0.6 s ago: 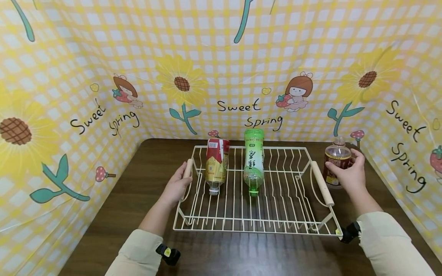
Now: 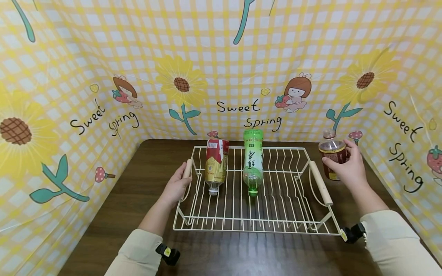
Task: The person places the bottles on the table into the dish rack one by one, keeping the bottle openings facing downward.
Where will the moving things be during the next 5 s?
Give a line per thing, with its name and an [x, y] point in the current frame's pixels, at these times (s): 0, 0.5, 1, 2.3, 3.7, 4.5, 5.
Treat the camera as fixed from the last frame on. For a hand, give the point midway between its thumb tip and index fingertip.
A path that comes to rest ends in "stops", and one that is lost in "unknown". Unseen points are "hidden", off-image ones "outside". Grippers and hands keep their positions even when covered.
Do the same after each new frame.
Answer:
brown-labeled plastic bottle: [334, 157] [329, 150] [316, 148] [277, 161] [254, 174] [252, 176] [249, 172]
left hand: [182, 169] [182, 169] [182, 170] [182, 166] [240, 171] [238, 174] [230, 169]
right hand: [327, 147] [321, 140] [304, 138] [266, 156] [244, 174] [241, 174] [249, 164]

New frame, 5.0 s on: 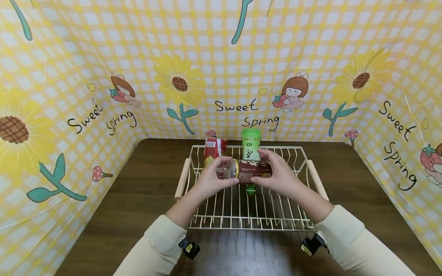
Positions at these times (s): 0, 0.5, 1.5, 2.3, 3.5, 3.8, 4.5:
brown-labeled plastic bottle: [247, 170] [241, 159] [244, 154] [251, 157] [278, 153] [281, 156] [284, 164]
left hand: [228, 168] [219, 160] [225, 163] [234, 170] [184, 161] [181, 166] [180, 169]
right hand: [247, 163] [257, 160] [255, 157] [253, 155] [278, 147] [280, 148] [280, 155]

